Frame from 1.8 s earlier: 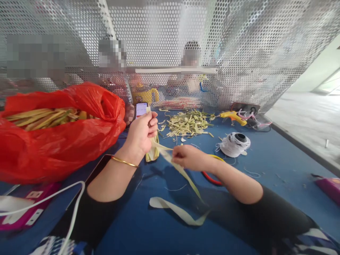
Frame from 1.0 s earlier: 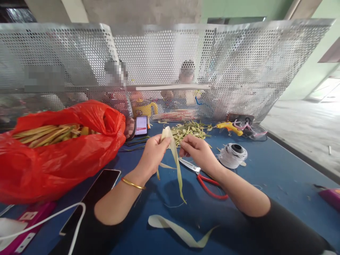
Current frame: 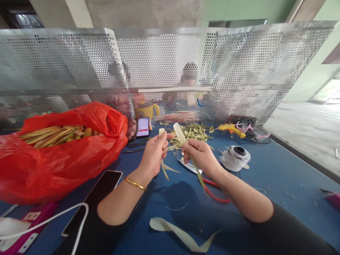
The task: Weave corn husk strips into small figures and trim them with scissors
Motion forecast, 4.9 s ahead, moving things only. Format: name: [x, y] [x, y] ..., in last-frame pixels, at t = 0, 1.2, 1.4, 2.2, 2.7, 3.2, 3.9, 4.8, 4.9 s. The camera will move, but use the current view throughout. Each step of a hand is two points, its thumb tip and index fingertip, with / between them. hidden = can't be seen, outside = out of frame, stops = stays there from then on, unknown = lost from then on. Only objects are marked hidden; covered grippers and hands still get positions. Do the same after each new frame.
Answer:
bunch of corn husk strips: [162, 157] [164, 151] [164, 153] [166, 152] [156, 157] [158, 157] [167, 164] [157, 160] [162, 165]
wide pale husk strip: [183, 235] [183, 235] [183, 235] [183, 235] [183, 235] [189, 225] [176, 164] [173, 158] [171, 156]
left hand: [171, 130]/[171, 140] [163, 128]/[163, 136] [160, 128]/[160, 135] [160, 129]/[161, 136] [152, 121]/[151, 133] [162, 130]/[166, 134] [183, 138]/[178, 144] [168, 130]/[165, 135] [176, 135]/[172, 141]
right hand: [179, 146]/[183, 155] [169, 161]/[172, 165] [170, 162]/[173, 166] [167, 161]/[172, 165] [170, 204]/[173, 199] [174, 212]/[177, 211] [177, 154]/[181, 154] [177, 157]/[177, 155] [179, 147]/[181, 146]

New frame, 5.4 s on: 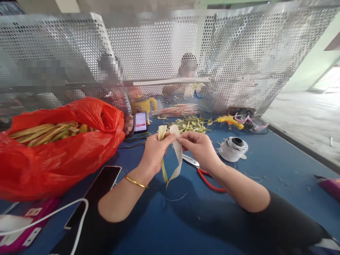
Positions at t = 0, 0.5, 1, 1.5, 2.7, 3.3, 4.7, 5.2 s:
bunch of corn husk strips: [163, 160] [161, 159] [157, 155] [163, 161] [168, 169] [172, 164] [194, 131] [182, 124]
wide pale husk strip: [179, 152] [181, 150] [168, 141] [176, 148] [181, 170] [172, 170] hidden hidden
left hand: [179, 134]/[172, 139] [178, 135]/[170, 141] [168, 131]/[160, 136] [178, 136]/[171, 140] [193, 146]/[185, 158] [194, 147]/[189, 156] [182, 140]/[174, 151] [177, 131]/[187, 140]
right hand: [177, 139]/[179, 144] [180, 136]/[184, 140] [219, 110]/[220, 116] [177, 134]/[175, 140] [180, 142]/[176, 137] [182, 136]/[188, 142] [211, 118]/[215, 122] [207, 120]/[202, 125]

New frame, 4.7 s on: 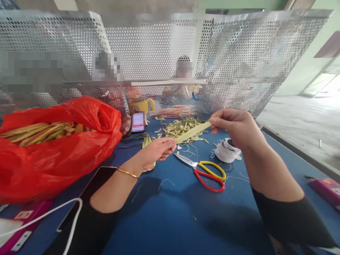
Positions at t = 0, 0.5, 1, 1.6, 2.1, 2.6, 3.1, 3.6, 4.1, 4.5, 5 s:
bunch of corn husk strips: [191, 132] [180, 126] [159, 135] [157, 143] [168, 147] [177, 141] [178, 145] [178, 144] [159, 155] [163, 161] [165, 165]
scissors with red and yellow handles: [197, 167] [197, 167] [197, 167] [197, 167] [197, 167] [197, 167] [197, 167] [197, 167] [197, 167] [193, 174] [193, 174]
left hand: [179, 141]/[171, 151] [175, 132]/[184, 141] [159, 131]/[163, 129] [159, 128]/[160, 128] [178, 138]/[177, 145] [182, 142]/[183, 151] [180, 140]/[185, 151] [181, 144]/[183, 154] [168, 135]/[171, 140] [173, 140]/[175, 144] [176, 141]/[177, 146]
right hand: [207, 120]/[211, 124] [203, 122]/[199, 127] [167, 162]/[166, 163] [161, 173]/[163, 174] [174, 140]/[173, 137] [178, 137]/[181, 141] [178, 141]/[182, 141] [178, 139]/[181, 139] [212, 165]/[209, 164] [207, 185]/[205, 187] [226, 165]/[223, 162]

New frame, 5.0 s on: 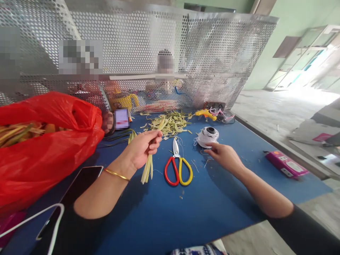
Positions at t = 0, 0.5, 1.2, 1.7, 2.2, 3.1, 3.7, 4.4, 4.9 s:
bunch of corn husk strips: [151, 154] [153, 155] [162, 171] [162, 164] [147, 151] [143, 148] [143, 147] [140, 147] [152, 157]
scissors with red and yellow handles: [177, 160] [177, 160] [177, 160] [177, 160] [177, 160] [178, 159] [194, 162] [190, 160] [192, 166]
piece of white string: hidden hidden [186, 157] [184, 143] hidden hidden hidden hidden hidden
left hand: [160, 132]/[161, 136] [162, 135]/[164, 138] [175, 152]/[176, 155] [169, 148]/[169, 149] [153, 135]/[154, 136] [151, 131]/[151, 134] [149, 131]/[151, 134] [153, 129]/[151, 133] [173, 138]/[168, 147]
right hand: [206, 150]/[204, 148] [202, 146]/[200, 147] [191, 163]/[193, 167] [185, 158]/[188, 157] [203, 138]/[205, 130] [187, 173]/[181, 158] [202, 163]/[186, 166] [187, 165]/[188, 163] [173, 146]/[171, 142]

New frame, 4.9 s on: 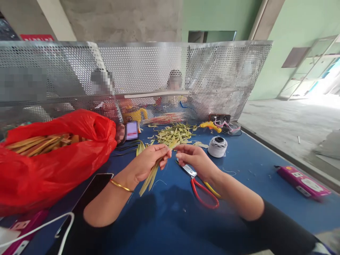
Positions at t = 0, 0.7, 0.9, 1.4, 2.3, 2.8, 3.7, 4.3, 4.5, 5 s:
bunch of corn husk strips: [156, 166] [165, 168] [163, 169] [163, 168] [162, 163] [171, 153] [183, 171] [175, 150] [176, 151] [186, 162]
piece of white string: hidden hidden hidden [177, 162] [173, 160] [178, 152] [180, 163] [174, 160] [174, 160] [179, 160]
left hand: [175, 149]/[171, 157] [181, 152]/[177, 160] [180, 153]/[177, 160] [177, 151]/[177, 155] [175, 153]/[173, 159] [170, 155]/[171, 163] [178, 167]/[178, 177] [171, 152]/[173, 161] [171, 153]/[173, 161] [180, 162]/[179, 172]
right hand: [175, 156]/[174, 152] [177, 155]/[177, 159] [173, 163]/[175, 164] [179, 152]/[183, 157] [180, 156]/[179, 158] [182, 152]/[185, 160] [180, 157]/[185, 164] [178, 164]/[179, 172] [177, 171]/[179, 179] [185, 149]/[190, 155]

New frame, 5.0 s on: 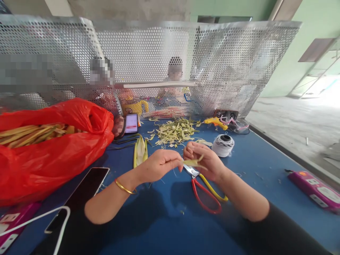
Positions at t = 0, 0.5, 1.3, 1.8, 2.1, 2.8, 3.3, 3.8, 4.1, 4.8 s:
bunch of corn husk strips: [188, 163] [177, 161] [184, 175] [174, 147] [179, 158] [164, 173] [166, 178] [167, 189] [167, 190] [163, 202]
piece of white string: [180, 160] [178, 159] [181, 165] [174, 154] [179, 157] [177, 155] [181, 150] hidden hidden hidden
left hand: [181, 162]/[179, 174] [174, 163]/[173, 171] [177, 169]/[175, 179] [172, 149]/[173, 157] [176, 162]/[175, 170] [180, 152]/[177, 160] [176, 156]/[179, 157] [170, 162]/[173, 163] [168, 164]/[172, 164] [171, 171]/[170, 166]
right hand: [187, 148]/[192, 155] [178, 162]/[186, 172] [179, 160]/[186, 169] [182, 151]/[181, 159] [179, 160]/[183, 167] [182, 151]/[184, 156] [184, 150]/[187, 157] [174, 163]/[176, 164] [171, 169]/[168, 170] [171, 170]/[173, 170]

